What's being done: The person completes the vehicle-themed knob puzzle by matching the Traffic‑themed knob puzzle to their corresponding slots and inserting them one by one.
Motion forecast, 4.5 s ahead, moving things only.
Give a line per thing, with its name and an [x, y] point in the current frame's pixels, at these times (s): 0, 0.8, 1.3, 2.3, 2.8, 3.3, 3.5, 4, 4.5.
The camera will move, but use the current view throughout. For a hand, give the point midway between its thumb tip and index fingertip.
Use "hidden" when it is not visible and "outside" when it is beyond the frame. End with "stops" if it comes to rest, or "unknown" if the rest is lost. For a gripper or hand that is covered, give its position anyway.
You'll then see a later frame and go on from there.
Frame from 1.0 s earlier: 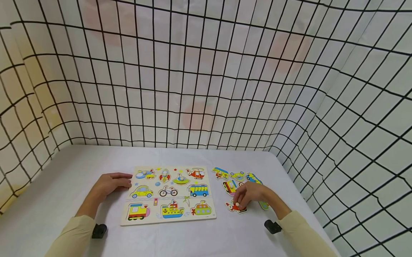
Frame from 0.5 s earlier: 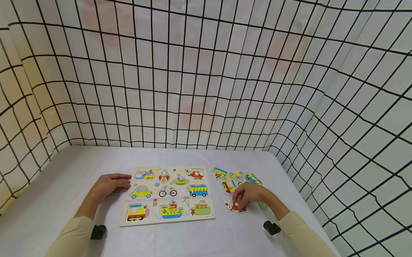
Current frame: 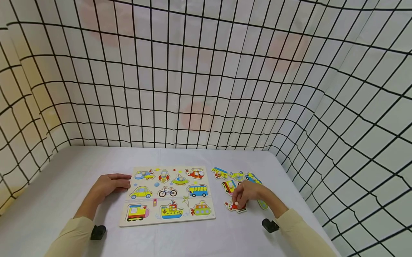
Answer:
red helicopter puzzle piece: [236, 206] [223, 187] [210, 176] [195, 174] stops
right hand: [238, 203] [226, 184] [213, 174] [198, 171] stops

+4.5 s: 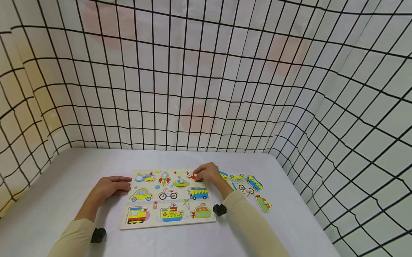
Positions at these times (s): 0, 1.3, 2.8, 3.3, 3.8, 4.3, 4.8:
yellow car puzzle piece: [238, 178] hidden [236, 179] [236, 178] [234, 175] [215, 173] [192, 180]
right hand: [198, 175] [231, 171] [240, 177] [240, 177] [237, 174] [219, 171] [196, 178]

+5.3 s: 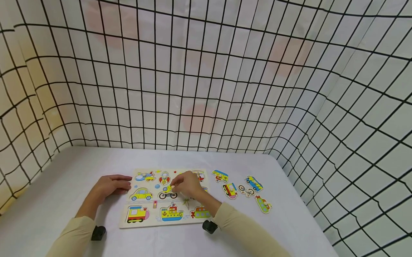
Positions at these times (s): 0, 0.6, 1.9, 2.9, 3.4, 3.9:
yellow car puzzle piece: [171, 189] [157, 194] [153, 197] [148, 195] [141, 196] [140, 195]
right hand: [175, 187] [162, 192] [157, 191] [152, 192] [145, 192] [144, 192]

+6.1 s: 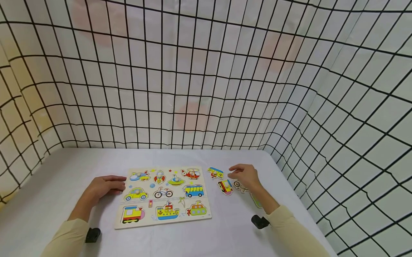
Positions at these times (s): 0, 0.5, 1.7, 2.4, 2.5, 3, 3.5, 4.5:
bicycle puzzle piece: [240, 186] [240, 186] [240, 184] [218, 181] [215, 182] [195, 185] [181, 190] [179, 192]
right hand: [232, 172] [244, 180] [244, 184] [222, 181] [218, 182] [200, 185] [187, 190] [183, 192]

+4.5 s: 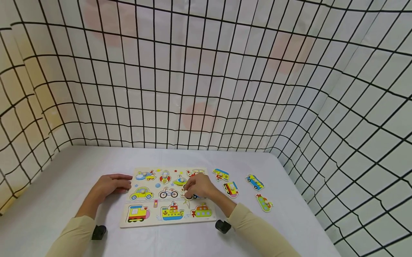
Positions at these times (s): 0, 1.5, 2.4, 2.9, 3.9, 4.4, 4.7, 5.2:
bicycle puzzle piece: [184, 193] [169, 194] stops
right hand: [188, 193] [171, 192] [170, 193] [180, 186] [216, 172] [242, 170] [252, 172] [258, 177]

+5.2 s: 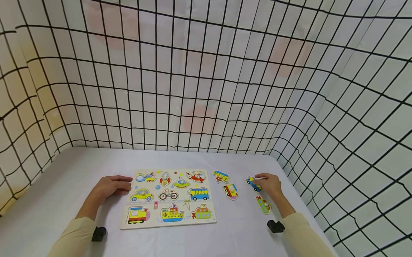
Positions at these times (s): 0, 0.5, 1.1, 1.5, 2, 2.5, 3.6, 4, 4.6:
blue and yellow bus puzzle piece: [254, 184] [255, 184] [255, 184] [253, 183] [243, 179] [224, 184] [199, 194] stops
right hand: [257, 179] [258, 182] [258, 183] [256, 181] [246, 177] [227, 182] [201, 193] stops

